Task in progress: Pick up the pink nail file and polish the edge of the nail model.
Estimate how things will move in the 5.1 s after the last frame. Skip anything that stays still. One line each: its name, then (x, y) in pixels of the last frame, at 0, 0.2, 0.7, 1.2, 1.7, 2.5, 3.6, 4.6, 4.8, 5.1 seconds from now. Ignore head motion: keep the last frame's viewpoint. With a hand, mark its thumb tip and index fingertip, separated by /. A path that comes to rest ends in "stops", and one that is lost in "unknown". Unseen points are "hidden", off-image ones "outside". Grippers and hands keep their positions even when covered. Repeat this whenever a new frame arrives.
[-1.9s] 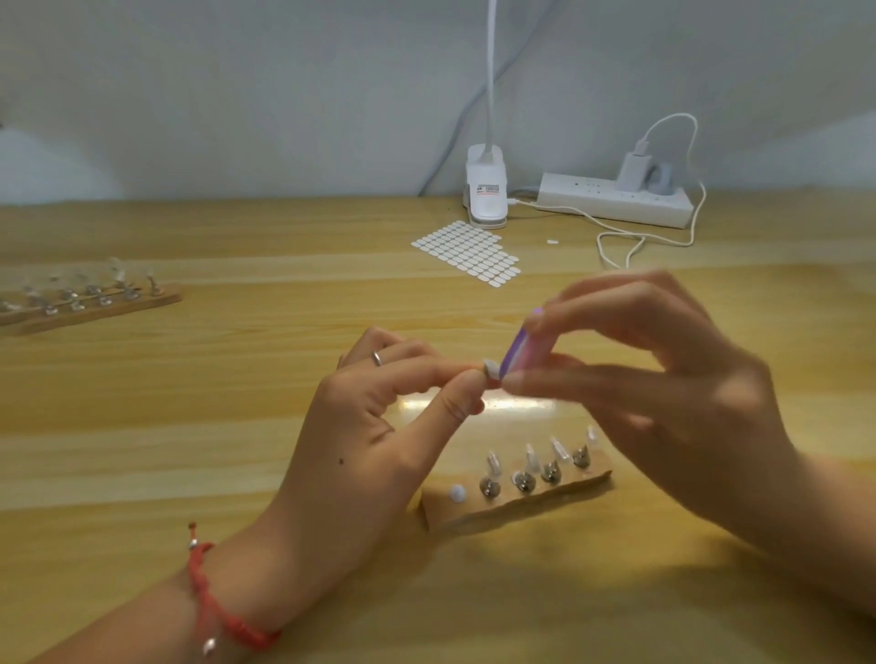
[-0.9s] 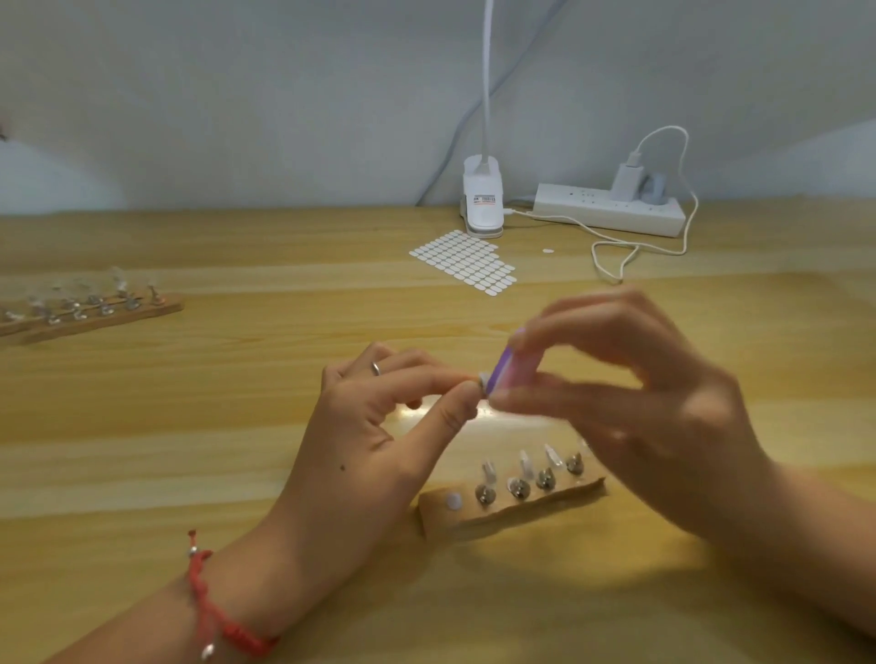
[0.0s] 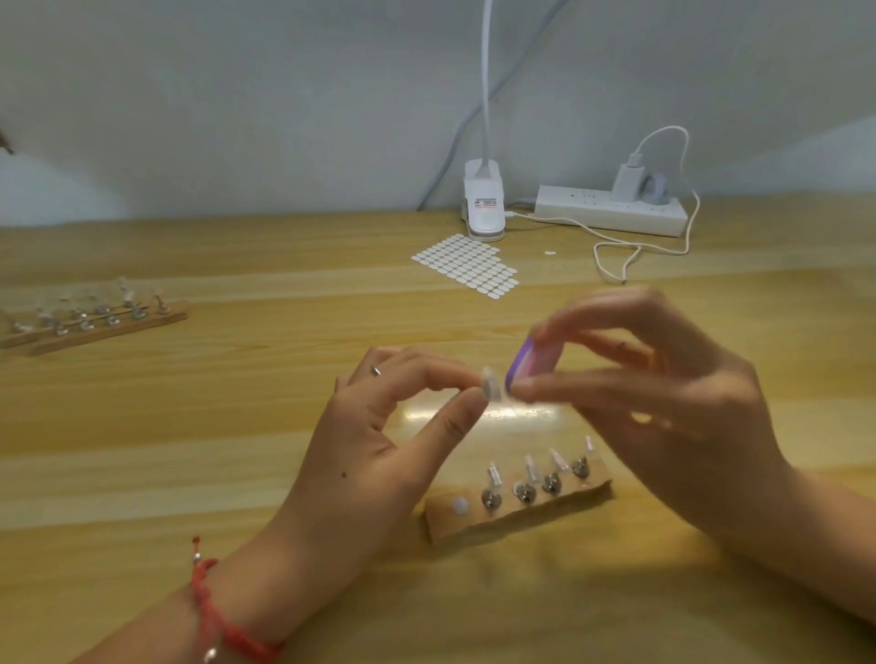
artificial nail tip on metal holder: (490, 385) (487, 382) (502, 408) (505, 410) (482, 381) (488, 387) (486, 387) stops
small pink and purple buffer block: (532, 363) (518, 373) (521, 377) (532, 346) (515, 384) (523, 368) (479, 444) (494, 417) stops
left hand: (491, 396)/(498, 394) (487, 388)/(501, 386) (484, 396)/(504, 395) (499, 406)/(515, 403) (480, 411)/(492, 385) (477, 412)/(493, 391) (495, 416)/(498, 395) (496, 403)/(491, 395) (475, 396)/(492, 388) (477, 398)/(495, 395)
right hand: (544, 382)/(529, 352) (536, 392)/(509, 375) (533, 390)/(510, 372) (543, 359)/(527, 332) (522, 386)/(496, 374) (513, 392)/(484, 387) (493, 442)/(471, 416) (511, 404)/(482, 411) (504, 410)/(479, 422) (503, 420)/(474, 417)

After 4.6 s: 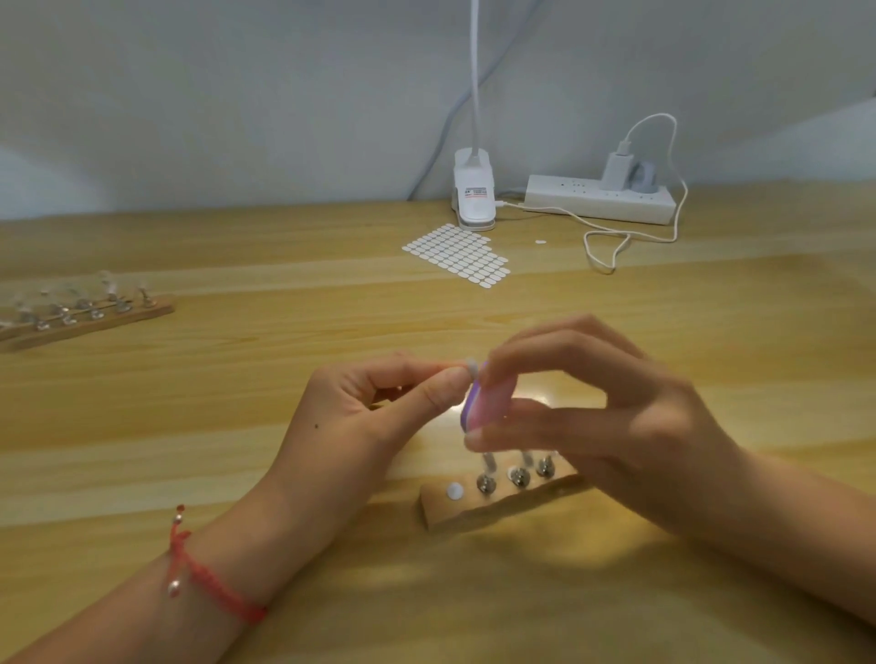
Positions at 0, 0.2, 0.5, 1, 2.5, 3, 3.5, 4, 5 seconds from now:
artificial nail tip on metal holder: (472, 368) (473, 367) (474, 368) (483, 380) (452, 389) (453, 385) (459, 367) (476, 380) (481, 374)
small pink and purple buffer block: (487, 403) (485, 409) (483, 408) (475, 435) (494, 394) (497, 373) (522, 352) (490, 410) (487, 408)
left hand: (490, 388)/(485, 381) (469, 381)/(485, 374) (471, 383)/(488, 381) (491, 403)/(495, 394) (486, 392)/(501, 410) (484, 391)/(491, 407) (459, 363)/(468, 403) (473, 374)/(479, 407) (486, 389)/(501, 398)
right hand: (504, 389)/(475, 397) (497, 395)/(473, 408) (497, 404)/(468, 403) (492, 431)/(465, 401) (515, 396)/(482, 397) (515, 383)/(489, 376) (534, 360)/(520, 339) (490, 427)/(483, 391) (491, 415)/(470, 387)

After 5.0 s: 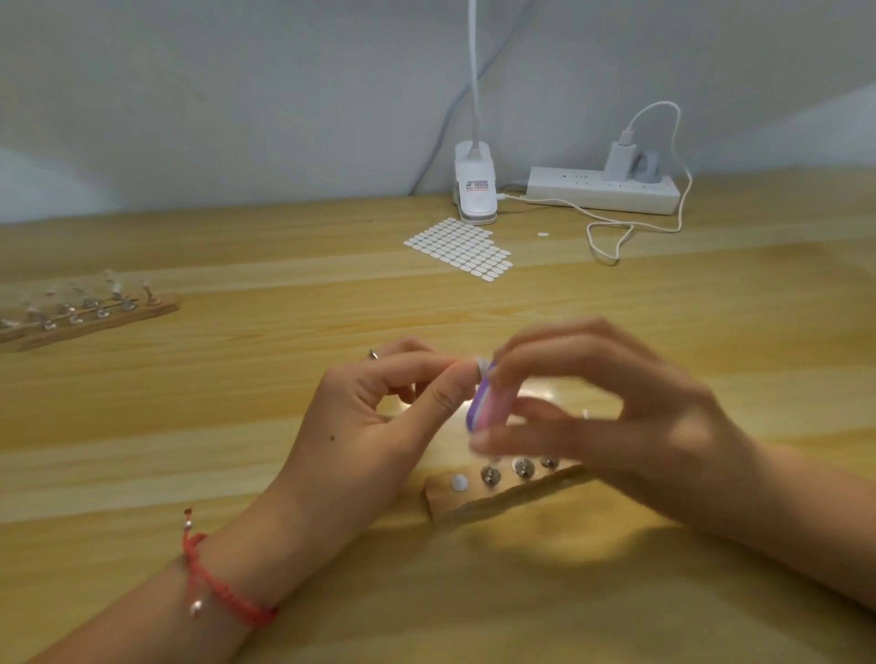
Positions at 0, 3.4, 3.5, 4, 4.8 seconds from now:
small pink and purple buffer block: (491, 403) (584, 340) stops
long pink nail file: hidden outside outside outside (696, 411)
right hand: (494, 406)/(472, 379) outside outside outside (769, 460)/(739, 454)

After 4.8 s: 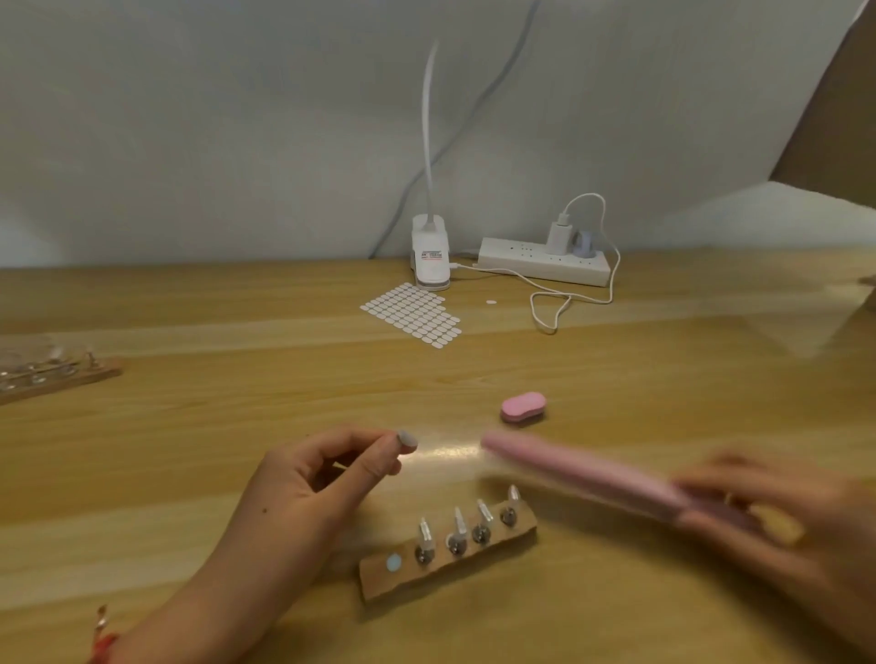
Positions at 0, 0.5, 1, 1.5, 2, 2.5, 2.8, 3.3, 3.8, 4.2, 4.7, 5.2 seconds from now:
artificial nail tip on metal holder: (407, 441) (405, 442) (400, 429) (387, 420) (389, 420) hidden hidden hidden (369, 411) (386, 423) (408, 438) (380, 427)
long pink nail file: (616, 482) (606, 496) (606, 496) (484, 350) (451, 359) (423, 421) (391, 402) (371, 368) (417, 400) (401, 426) (396, 405) (413, 406)
left hand: (390, 447)/(418, 437) (386, 450)/(416, 439) (410, 436)/(411, 424) (407, 433)/(397, 414) (382, 435)/(407, 409) (407, 428)/(404, 407) (372, 418)/(397, 421) (405, 425)/(415, 402) (350, 433)/(379, 408) (411, 449)/(406, 435) (388, 444)/(404, 424) (391, 426)/(389, 409)
right hand: (671, 532)/(654, 522) (507, 425)/(470, 416) (780, 479)/(760, 444) (540, 380)/(507, 319) (501, 411)/(457, 358) (457, 458)/(404, 388) (436, 447)/(383, 376) (406, 414)/(362, 345) (457, 431)/(410, 369) (438, 448)/(387, 398) (443, 433)/(392, 385) (437, 442)/(390, 387)

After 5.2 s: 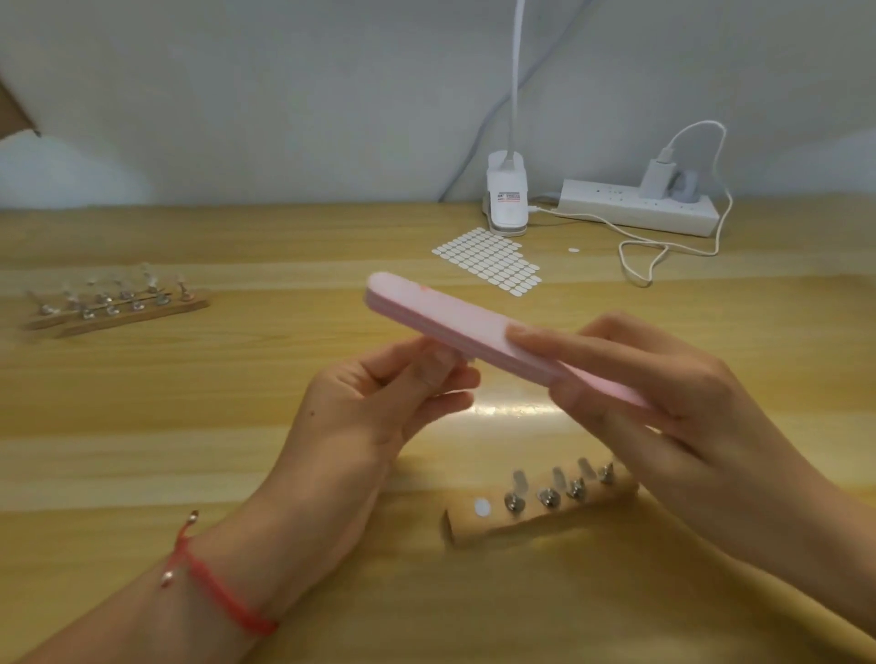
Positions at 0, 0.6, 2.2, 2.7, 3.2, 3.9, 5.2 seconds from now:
artificial nail tip on metal holder: (484, 363) (447, 343) hidden (464, 348) hidden hidden hidden
long pink nail file: (513, 346) (560, 321) hidden (497, 354) (485, 334) (471, 378) hidden
left hand: (497, 363)/(490, 346) (455, 361)/(468, 349) (463, 371)/(482, 355) (460, 355)/(499, 375) (444, 366)/(488, 369) (454, 382)/(488, 371) unknown
right hand: (547, 385)/(494, 321) (596, 344)/(573, 290) unknown

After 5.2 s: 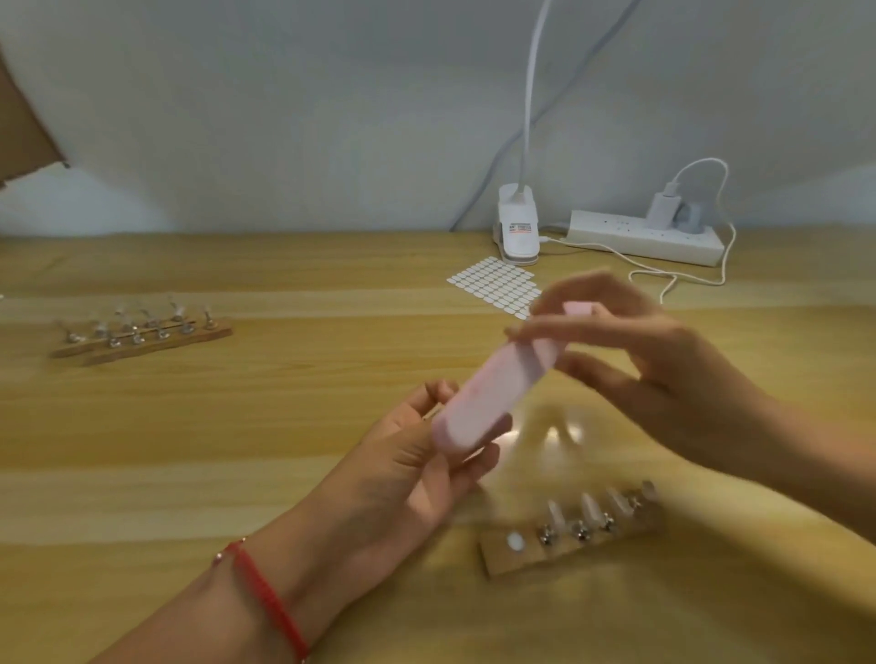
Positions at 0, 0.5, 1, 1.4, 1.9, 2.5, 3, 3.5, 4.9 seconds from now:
artificial nail tip on metal holder: hidden hidden (519, 409) (515, 400) (511, 390) (515, 388) (512, 391) (509, 395) hidden
long pink nail file: hidden (512, 379) (512, 376) (495, 488) (537, 425) (534, 422) (523, 430) (616, 268) (539, 349)

